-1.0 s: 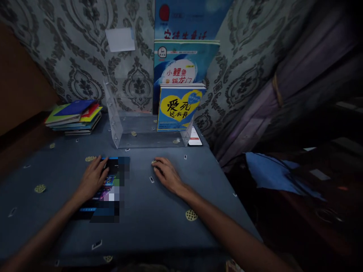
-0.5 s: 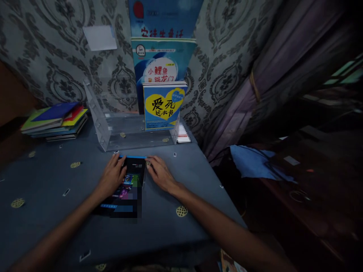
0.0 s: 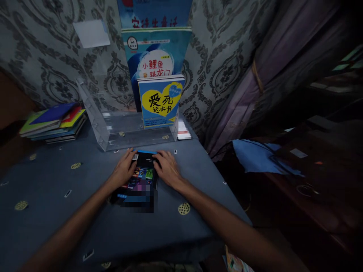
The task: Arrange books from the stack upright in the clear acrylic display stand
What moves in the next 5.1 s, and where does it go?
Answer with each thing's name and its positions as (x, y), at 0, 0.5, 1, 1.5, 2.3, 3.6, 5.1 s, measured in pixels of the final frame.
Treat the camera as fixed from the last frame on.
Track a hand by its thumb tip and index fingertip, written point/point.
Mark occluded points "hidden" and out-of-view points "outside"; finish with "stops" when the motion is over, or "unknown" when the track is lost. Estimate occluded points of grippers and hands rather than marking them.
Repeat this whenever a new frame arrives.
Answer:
blue book with Earth cover and black back: (137, 179) (137, 179) (136, 178) (142, 168) stops
left hand: (134, 160)/(136, 152) (128, 161)/(123, 143) (127, 162)/(127, 146) (127, 161)/(129, 147) (148, 165)/(162, 154) (162, 194)/(164, 170) (162, 190)/(164, 180)
right hand: (154, 161)/(151, 156) (129, 164)/(122, 157) (138, 160)/(130, 156) (159, 160)/(150, 155) (163, 154)/(157, 146) (159, 149)/(153, 144) (166, 172)/(156, 168)

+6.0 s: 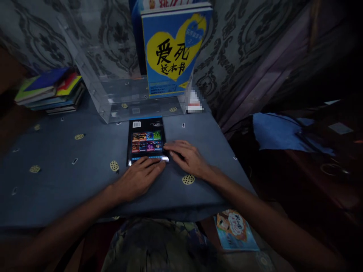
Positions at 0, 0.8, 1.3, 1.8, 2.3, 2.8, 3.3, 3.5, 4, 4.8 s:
blue book with Earth cover and black back: (147, 141) (147, 141) (147, 141) (147, 141) (147, 146) (151, 177) (148, 178) (147, 173) (146, 126) (148, 150)
left hand: (155, 173)/(167, 166) (123, 175)/(132, 165) (124, 173)/(130, 166) (126, 172)/(132, 163) (134, 185)/(135, 167) (124, 219)/(138, 209) (117, 213)/(128, 203) (114, 200)/(123, 190) (121, 132)/(129, 130) (128, 142)/(128, 130)
right hand: (170, 153)/(160, 149) (127, 195)/(122, 171) (154, 185)/(145, 170) (168, 178)/(156, 167) (169, 184)/(160, 173) (182, 219)/(169, 212) (185, 211)/(171, 205) (183, 196)/(170, 187) (165, 134)/(161, 133) (163, 143)/(168, 147)

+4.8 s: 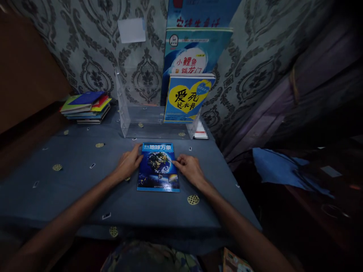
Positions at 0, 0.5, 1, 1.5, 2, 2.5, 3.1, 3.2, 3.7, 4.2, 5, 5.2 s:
left hand: (142, 155)/(143, 145) (142, 152)/(146, 142) (143, 152)/(146, 141) (144, 151)/(146, 141) (144, 151)/(146, 141) (148, 149)/(153, 140) (163, 149)/(171, 141) (165, 149)/(173, 142) (166, 153)/(176, 146) (169, 164)/(180, 159) (170, 189)/(183, 187) (167, 193)/(183, 191)
right hand: (172, 162)/(177, 166) (147, 166)/(144, 157) (144, 161)/(145, 148) (166, 152)/(163, 145) (174, 143)/(169, 139) (176, 141)/(170, 138) (179, 138)/(171, 136) (179, 137)/(171, 136) (177, 139)/(170, 137) (176, 140)/(169, 138) (176, 141)/(169, 141) (173, 145)/(168, 142)

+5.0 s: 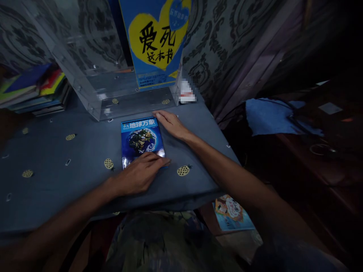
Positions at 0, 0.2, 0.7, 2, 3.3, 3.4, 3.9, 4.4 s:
blue book with Earth cover and black back: (142, 144) (142, 144) (142, 144) (139, 144) (131, 143) (130, 141) stops
left hand: (156, 168)/(170, 162) (154, 173)/(171, 166) (158, 181)/(170, 171) (116, 183)/(123, 171) (104, 160)/(105, 156) (104, 152)/(104, 151) (151, 143)/(149, 136) (151, 138)/(150, 136)
right hand: (155, 113)/(149, 114) (154, 118)/(149, 115) (155, 151)/(150, 137) (152, 170)/(149, 148) (123, 215)/(118, 184) (118, 207)/(112, 182) (160, 117)/(153, 118) (162, 113)/(153, 118)

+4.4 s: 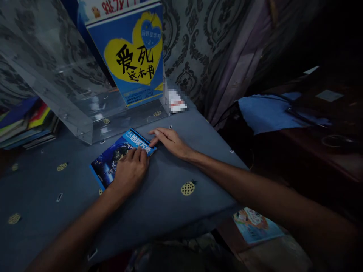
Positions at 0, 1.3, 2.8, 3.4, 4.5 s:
blue book with Earth cover and black back: (123, 160) (122, 159) (131, 157) stops
left hand: (146, 156)/(145, 154) (147, 158)/(144, 157) (148, 174)/(143, 165) (150, 177)/(148, 168) (149, 177)/(146, 170)
right hand: (152, 129)/(145, 135) (150, 148)/(150, 149) (139, 139)/(137, 132) (147, 147)/(140, 142) (162, 171)/(148, 168)

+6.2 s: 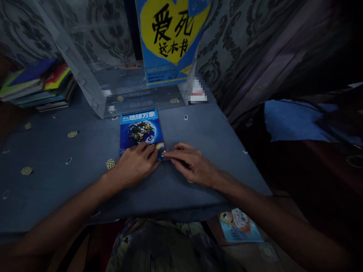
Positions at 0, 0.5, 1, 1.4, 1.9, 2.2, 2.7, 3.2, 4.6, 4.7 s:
left hand: (158, 160)/(158, 152) (146, 169)/(156, 159) (121, 176)/(130, 167) (126, 152)/(128, 149) (130, 135)/(129, 130) (128, 133)/(127, 126) (120, 125)/(114, 118) (124, 128)/(123, 123) (120, 126)/(122, 119) (120, 126)/(121, 119)
right hand: (171, 158)/(157, 155) (172, 160)/(157, 159) (171, 160)/(160, 160) (167, 161)/(157, 159) (153, 127)/(149, 121) (152, 121)/(149, 114) (151, 123)/(149, 114) (149, 122)/(148, 114) (147, 116)/(148, 112) (146, 116)/(145, 115)

